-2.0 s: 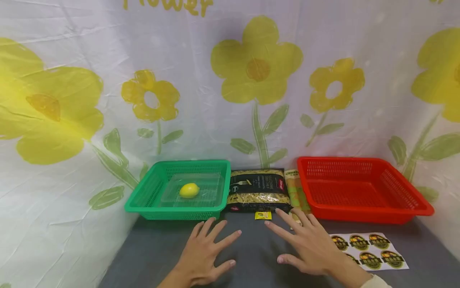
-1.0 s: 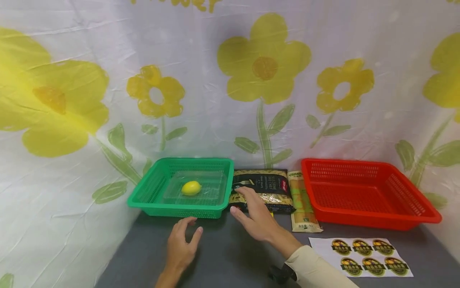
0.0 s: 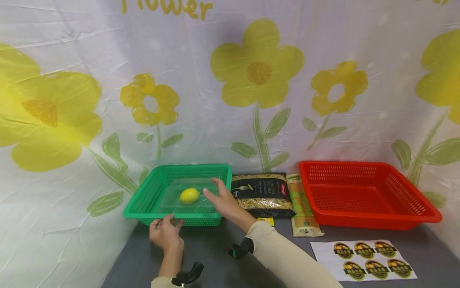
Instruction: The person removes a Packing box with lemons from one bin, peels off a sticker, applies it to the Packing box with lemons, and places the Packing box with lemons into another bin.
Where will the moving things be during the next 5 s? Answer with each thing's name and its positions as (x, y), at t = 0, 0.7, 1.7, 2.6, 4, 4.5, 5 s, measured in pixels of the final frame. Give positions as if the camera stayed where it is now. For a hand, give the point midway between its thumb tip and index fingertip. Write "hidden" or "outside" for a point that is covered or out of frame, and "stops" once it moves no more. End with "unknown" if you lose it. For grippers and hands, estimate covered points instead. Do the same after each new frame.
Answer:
clear plastic box with lemon: (191, 194) (191, 194) (186, 194) (184, 193) (212, 188) (230, 196) (248, 203)
right hand: (204, 182) (206, 179) (205, 187) (205, 180) (240, 176) (258, 186) (275, 194)

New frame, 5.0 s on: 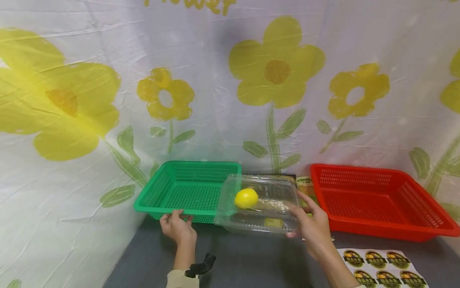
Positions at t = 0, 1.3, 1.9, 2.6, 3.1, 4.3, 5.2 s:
clear plastic box with lemon: (259, 204) (272, 240) (272, 241) (275, 243) stops
round black and gold fruit sticker: (354, 258) (354, 258) (354, 258) hidden hidden (353, 257) (347, 247)
left hand: (172, 209) (171, 209) (172, 209) (203, 217) (226, 226) (231, 231) (231, 231)
right hand: (287, 197) (301, 234) (298, 235) (315, 235) (335, 239) (343, 251) (338, 240)

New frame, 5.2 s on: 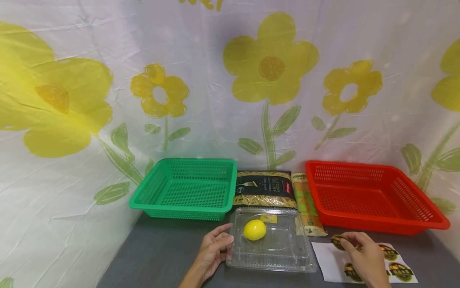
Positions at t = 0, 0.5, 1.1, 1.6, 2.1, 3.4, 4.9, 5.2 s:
round black and gold fruit sticker: (340, 242) (315, 222) (290, 218) (275, 224) (269, 227) (269, 229) (270, 225) (273, 225)
right hand: (332, 235) (309, 217) (284, 214) (271, 218) (264, 222) (271, 217) (392, 214) (397, 216)

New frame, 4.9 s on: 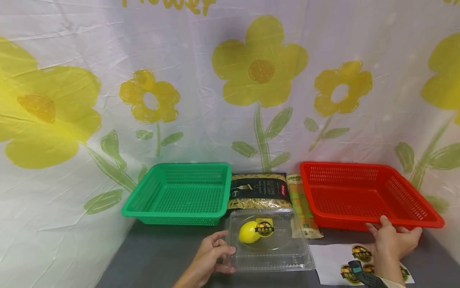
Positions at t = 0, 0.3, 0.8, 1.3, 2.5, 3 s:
clear plastic box with lemon: (267, 239) (270, 239) (296, 207) (332, 184) (347, 193) (348, 196)
round black and gold fruit sticker: (264, 229) (268, 229) (290, 195) (323, 171) (351, 188) (349, 189)
left hand: (226, 237) (228, 234) (250, 205) (288, 184) (319, 188) (313, 189)
right hand: (387, 214) (391, 216) (395, 219) stops

